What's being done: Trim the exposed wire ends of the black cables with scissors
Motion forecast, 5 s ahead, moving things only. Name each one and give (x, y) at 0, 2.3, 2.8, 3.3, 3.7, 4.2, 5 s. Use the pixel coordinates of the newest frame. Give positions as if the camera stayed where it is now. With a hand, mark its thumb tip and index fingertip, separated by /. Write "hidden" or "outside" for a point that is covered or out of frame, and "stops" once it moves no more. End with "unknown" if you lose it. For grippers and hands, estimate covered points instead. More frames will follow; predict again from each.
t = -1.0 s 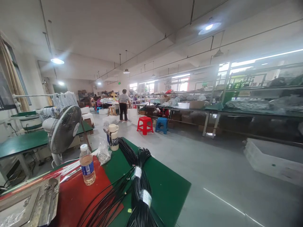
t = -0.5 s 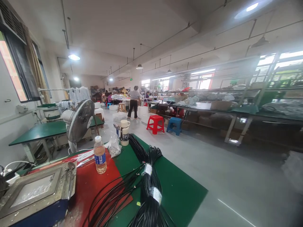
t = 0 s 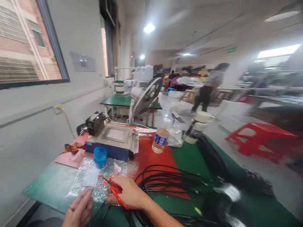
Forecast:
red-handled scissors: (115, 190) (119, 186) (117, 192) (116, 199) (115, 195) (115, 196) (115, 199)
single black cable: (100, 209) (110, 201) (109, 206) (107, 211) (105, 205) (107, 202) (109, 211)
left hand: (93, 193)/(91, 192) (108, 203)/(107, 197) unknown
right hand: (106, 202)/(116, 193) (109, 186)/(111, 199) unknown

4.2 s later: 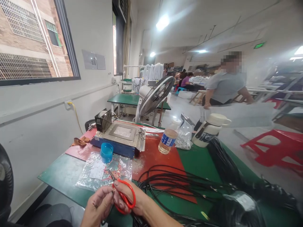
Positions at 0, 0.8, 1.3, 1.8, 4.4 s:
red-handled scissors: (121, 189) (121, 191) (121, 187) (121, 186) (119, 154)
single black cable: (113, 192) (115, 201) (111, 201) (110, 201) (113, 189)
left hand: (114, 192)/(116, 191) (114, 199)/(117, 202) (111, 190)/(112, 188) (109, 188)/(110, 186) (88, 184)/(95, 177)
right hand: (115, 179)/(114, 203) (112, 188)/(115, 203) (114, 181)/(113, 199) (113, 181)/(113, 198) (112, 149)/(113, 152)

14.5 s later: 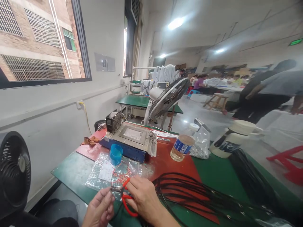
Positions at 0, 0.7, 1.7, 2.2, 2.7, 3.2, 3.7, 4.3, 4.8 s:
red-handled scissors: (125, 194) (127, 197) (128, 196) (133, 189) (132, 189) (132, 190) stops
single black cable: (115, 205) (114, 207) (117, 202) (123, 196) (124, 200) (124, 202) (125, 203) (124, 199) (123, 200)
left hand: (112, 191)/(112, 190) (110, 183)/(111, 182) (117, 182)/(117, 184) (121, 197)/(123, 194) (122, 196)/(124, 199) (121, 196)/(124, 205) (122, 197)/(122, 209) (121, 194)/(124, 200) (122, 194)/(125, 198)
right hand: (124, 193)/(128, 192) (119, 204)/(130, 200) (124, 199)/(136, 201) (125, 184)/(126, 200) (124, 184)/(127, 201) (124, 185)/(128, 202) (123, 190)/(128, 205) (125, 189)/(126, 204) (125, 186)/(125, 204)

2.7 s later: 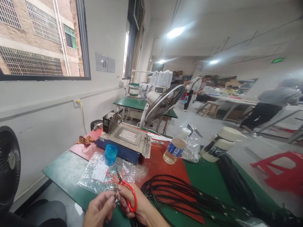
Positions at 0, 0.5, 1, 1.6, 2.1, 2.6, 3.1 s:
red-handled scissors: (125, 189) (124, 190) (123, 191) (123, 190) (123, 190) (126, 189) (114, 206)
single black cable: (116, 199) (116, 201) (117, 203) (116, 198) (115, 199) (109, 204) hidden
left hand: (114, 195)/(116, 199) (114, 195)/(116, 204) (114, 196)/(114, 208) (114, 194)/(116, 199) (115, 193)/(117, 197) (111, 192)/(112, 189) unknown
right hand: (118, 184)/(119, 201) (117, 184)/(120, 202) (115, 189)/(120, 204) (118, 188)/(118, 203) (118, 186)/(117, 203) (115, 191)/(118, 197) (113, 202)/(108, 198)

